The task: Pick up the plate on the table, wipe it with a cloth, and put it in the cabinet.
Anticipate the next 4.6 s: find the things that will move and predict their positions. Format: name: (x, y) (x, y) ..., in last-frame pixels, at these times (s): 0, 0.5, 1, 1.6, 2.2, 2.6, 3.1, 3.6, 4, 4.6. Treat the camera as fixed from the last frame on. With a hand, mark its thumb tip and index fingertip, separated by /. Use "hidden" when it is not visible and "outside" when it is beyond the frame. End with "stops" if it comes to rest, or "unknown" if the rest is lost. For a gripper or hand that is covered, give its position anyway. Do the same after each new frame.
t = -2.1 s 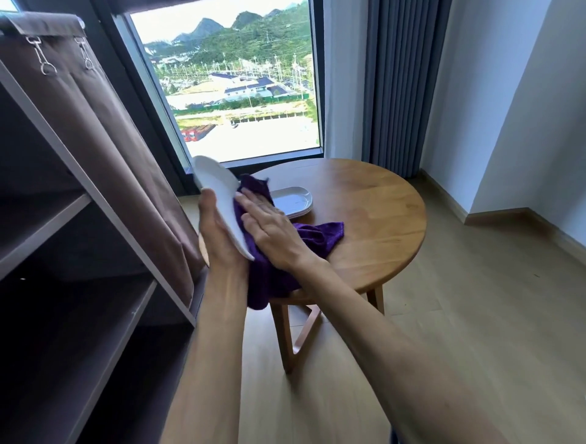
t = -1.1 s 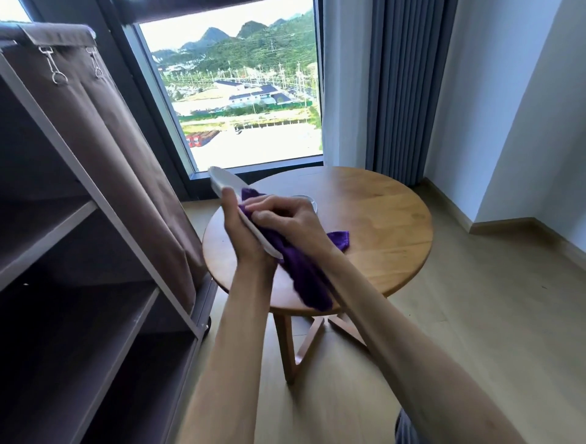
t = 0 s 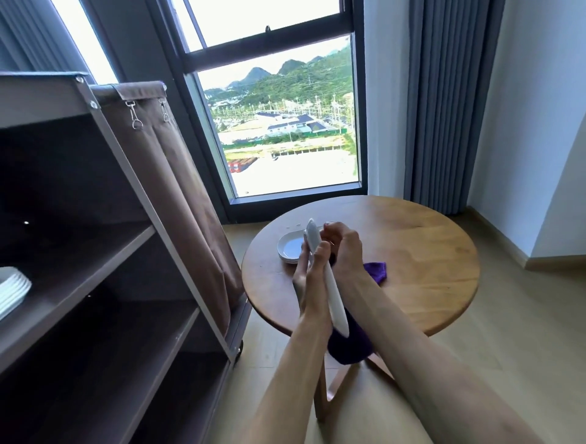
white oval plate: (328, 277) (273, 246) (226, 251) (127, 266) outside outside outside outside outside outside
left hand: (332, 243)/(324, 239) (247, 218)/(250, 221) (192, 233)/(178, 240) (114, 274)/(35, 273) outside outside outside outside outside (230, 244)/(216, 243)
right hand: (323, 230)/(320, 236) (350, 232)/(347, 228) (276, 236)/(281, 234) (193, 257)/(192, 249) outside/(26, 241) outside/(3, 252) outside outside/(6, 259) outside/(5, 266) (266, 230)/(260, 236)

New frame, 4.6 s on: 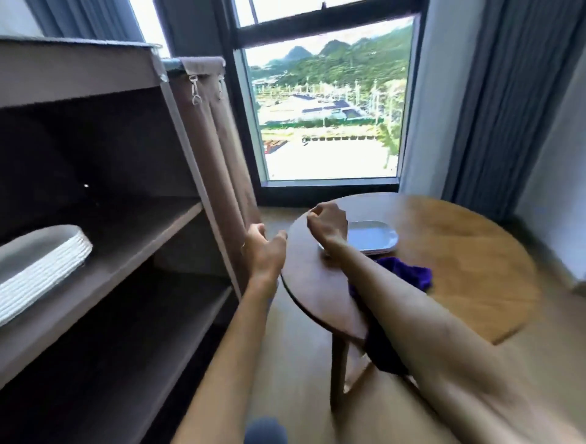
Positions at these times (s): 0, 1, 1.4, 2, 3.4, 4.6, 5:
white oval plate: (363, 235) (363, 235) (363, 235) (359, 233) (350, 249) (367, 233) (355, 268)
purple cloth: (394, 291) (405, 313) (408, 310) (408, 307) (419, 302) (397, 285) (391, 296)
left hand: (280, 231)/(265, 227) (322, 248)/(324, 249) (323, 247)/(326, 247) (327, 235)/(326, 232) (334, 248)/(336, 241) (329, 223)/(368, 227) (344, 258)/(356, 253)
right hand: (314, 220)/(307, 225) (383, 264)/(388, 260) (382, 264)/(387, 262) (383, 262)/(390, 260) (436, 252)/(438, 257) (352, 255)/(368, 260) (382, 264)/(396, 266)

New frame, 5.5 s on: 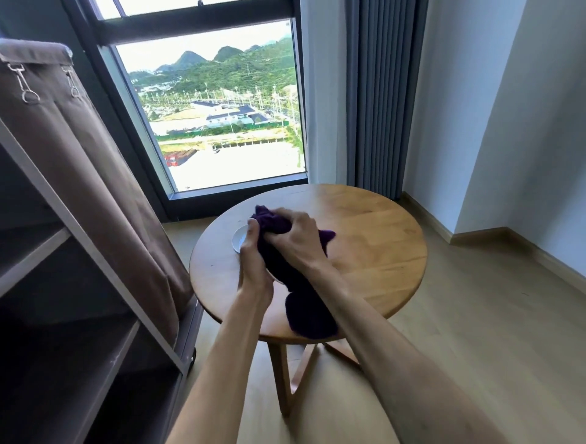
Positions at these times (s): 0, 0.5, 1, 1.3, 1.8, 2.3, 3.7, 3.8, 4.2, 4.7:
white oval plate: (264, 254) (261, 242) (290, 251) (269, 205) (237, 228) (245, 222) (262, 216) (286, 247) (271, 225) (244, 206)
purple cloth: (295, 273) (294, 285) (312, 246) (290, 250) (319, 249) (283, 246) (306, 234) (321, 231) (319, 239) (300, 232)
left hand: (256, 220)/(281, 220) (247, 232)/(259, 223) (266, 212)/(291, 214) (246, 203)/(268, 212) (211, 220)/(220, 214) (234, 230)/(246, 226) (252, 238)/(237, 211) (265, 247)/(268, 221) (269, 251)/(236, 244) (248, 231)/(215, 217)
right hand: (264, 231)/(263, 220) (293, 252)/(290, 241) (276, 218)/(279, 210) (262, 237)/(258, 235) (323, 208)/(331, 206) (267, 244)/(297, 250) (293, 240)/(297, 229) (303, 236)/(306, 226) (293, 233)/(297, 230) (281, 238)/(284, 227)

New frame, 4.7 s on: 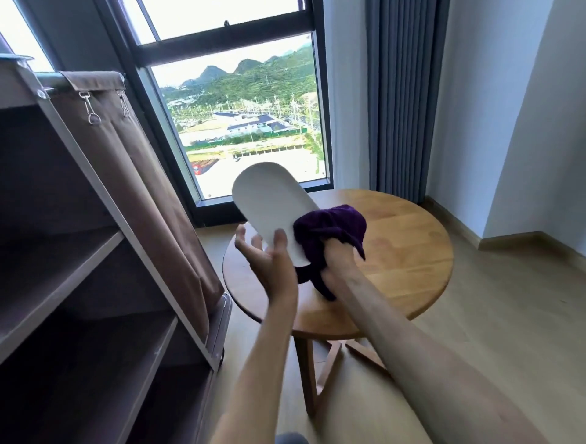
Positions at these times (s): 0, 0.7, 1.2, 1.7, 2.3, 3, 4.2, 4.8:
white oval plate: (277, 211) (312, 259) (304, 231) (297, 217) (296, 224) (314, 270) (241, 224) (53, 229)
purple cloth: (329, 234) (342, 213) (346, 217) (325, 221) (316, 218) (297, 233) (288, 276) (288, 276)
left hand: (282, 233)/(252, 221) (292, 248)/(306, 227) (325, 268)/(296, 204) (306, 209)/(312, 209) (293, 209)/(296, 215) (282, 238)/(300, 233) (216, 219)/(214, 218) (65, 252)/outside
right hand: (311, 240)/(314, 229) (336, 215)/(341, 211) (340, 207)/(338, 204) (309, 229)/(307, 228) (309, 227)/(298, 226) (305, 234)/(307, 238) (273, 237)/(278, 230) (144, 205)/(148, 210)

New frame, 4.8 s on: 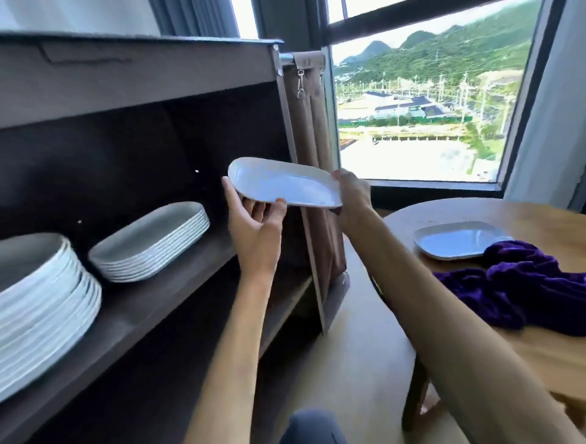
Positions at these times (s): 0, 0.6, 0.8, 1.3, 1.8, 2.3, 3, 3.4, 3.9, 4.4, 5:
white oval plate: (286, 183) (149, 215) (143, 215) (138, 225) (143, 225) (248, 236) stops
white oval plate: (462, 239) (462, 239) (462, 239) (462, 239) (462, 239) (462, 239) (462, 239) (447, 240) (414, 255) (433, 267) (420, 259)
purple cloth: (517, 288) (517, 288) (517, 288) (517, 288) (517, 288) (517, 288) (521, 289) (519, 289) (514, 287) (483, 254) (461, 253)
left hand: (283, 202)/(228, 179) (170, 235)/(102, 238) (158, 231)/(106, 239) (140, 239)/(99, 248) (142, 246)/(103, 255) (196, 235)/(157, 227) (432, 242)/(416, 249) (415, 241)/(408, 243) (412, 268)/(418, 257) (411, 260)/(427, 256) (437, 233)/(447, 227)
right hand: (332, 176)/(334, 181) (206, 193)/(216, 189) (193, 196)/(208, 190) (192, 204)/(196, 193) (185, 203)/(194, 197) (235, 200)/(229, 193) (483, 281)/(507, 275) (489, 281)/(510, 278) (549, 290)/(562, 287) (494, 232)/(495, 236) (463, 223)/(456, 220)

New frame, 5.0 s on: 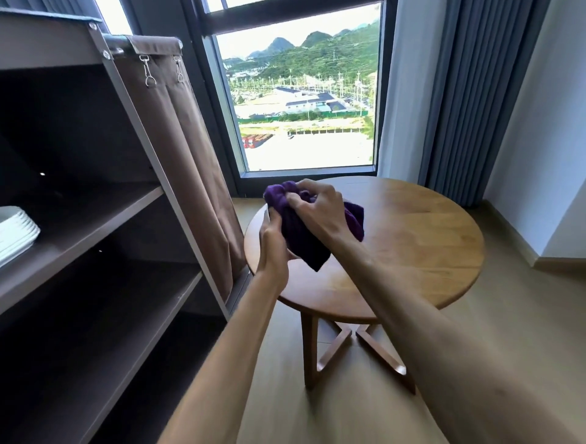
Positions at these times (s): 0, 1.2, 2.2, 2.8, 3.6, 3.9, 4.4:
white oval plate: (279, 233) (290, 217) hidden (261, 239) (312, 212) (302, 226) (317, 252)
purple cloth: (309, 222) (321, 280) (335, 249) (376, 252) (347, 252) (361, 237) (357, 218)
left hand: (272, 206)/(286, 201) (277, 225)/(304, 230) (299, 227)/(308, 219) (234, 245)/(244, 234) (307, 232)/(304, 227) (291, 238)/(266, 220) (357, 242)/(353, 217)
right hand: (289, 194)/(287, 193) (297, 242)/(291, 234) (306, 211)/(305, 203) (392, 196)/(394, 205) (327, 234)/(333, 235) (348, 215)/(352, 217) (369, 160)/(325, 181)

